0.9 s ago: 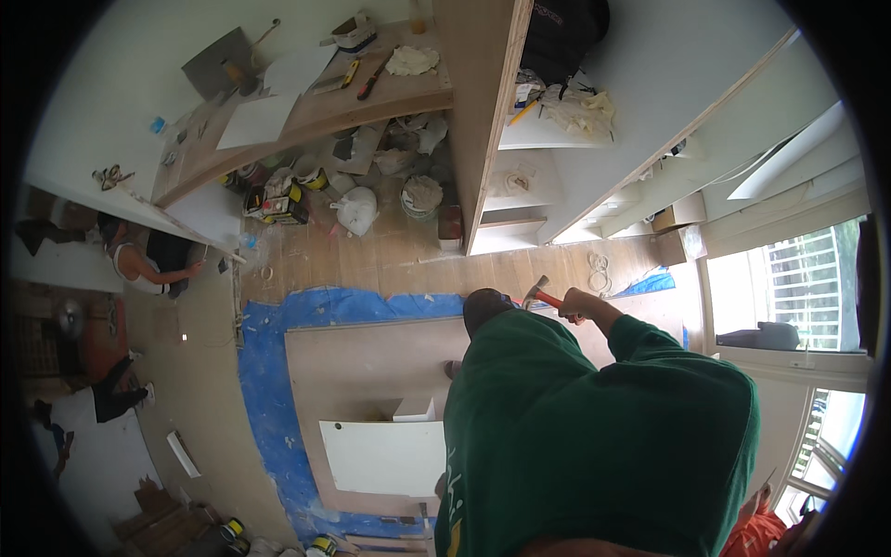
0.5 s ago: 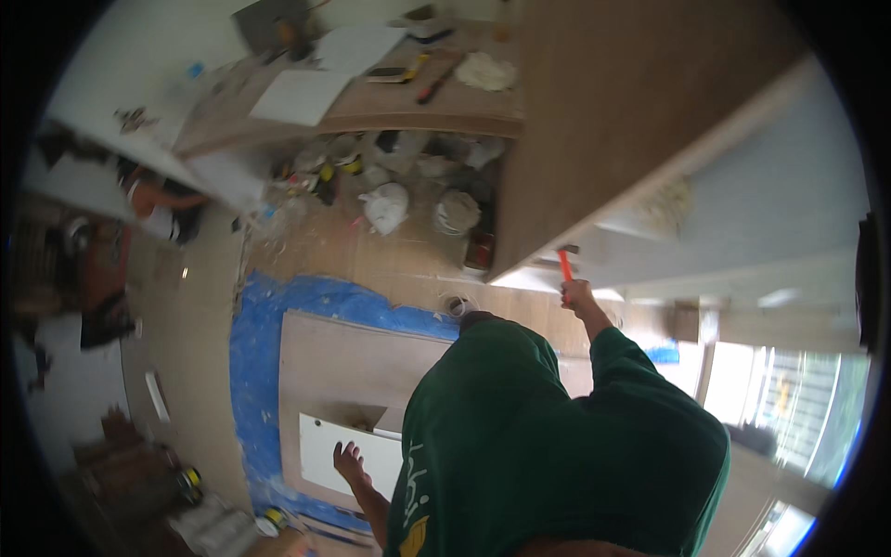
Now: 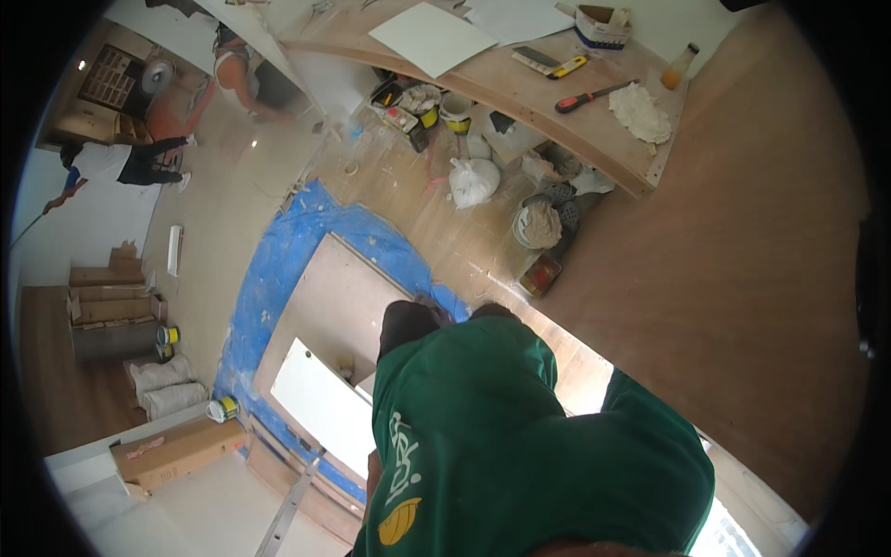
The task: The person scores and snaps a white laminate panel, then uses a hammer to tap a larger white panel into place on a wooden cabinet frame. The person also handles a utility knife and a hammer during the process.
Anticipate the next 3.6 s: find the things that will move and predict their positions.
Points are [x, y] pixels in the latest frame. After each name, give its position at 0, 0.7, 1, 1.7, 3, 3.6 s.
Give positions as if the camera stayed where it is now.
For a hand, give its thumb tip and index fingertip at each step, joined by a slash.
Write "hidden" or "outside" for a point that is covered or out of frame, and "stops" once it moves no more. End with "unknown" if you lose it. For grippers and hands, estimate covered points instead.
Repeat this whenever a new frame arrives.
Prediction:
metal file with red and black handle: [599, 93] [599, 93] [599, 93] [596, 93] [394, 51] [393, 53]
right hand: [623, 306]/[619, 306] [531, 381]/[531, 384] [509, 285]/[513, 286] [576, 108]/[606, 111] [427, 66]/[433, 69] [426, 65]/[429, 64]

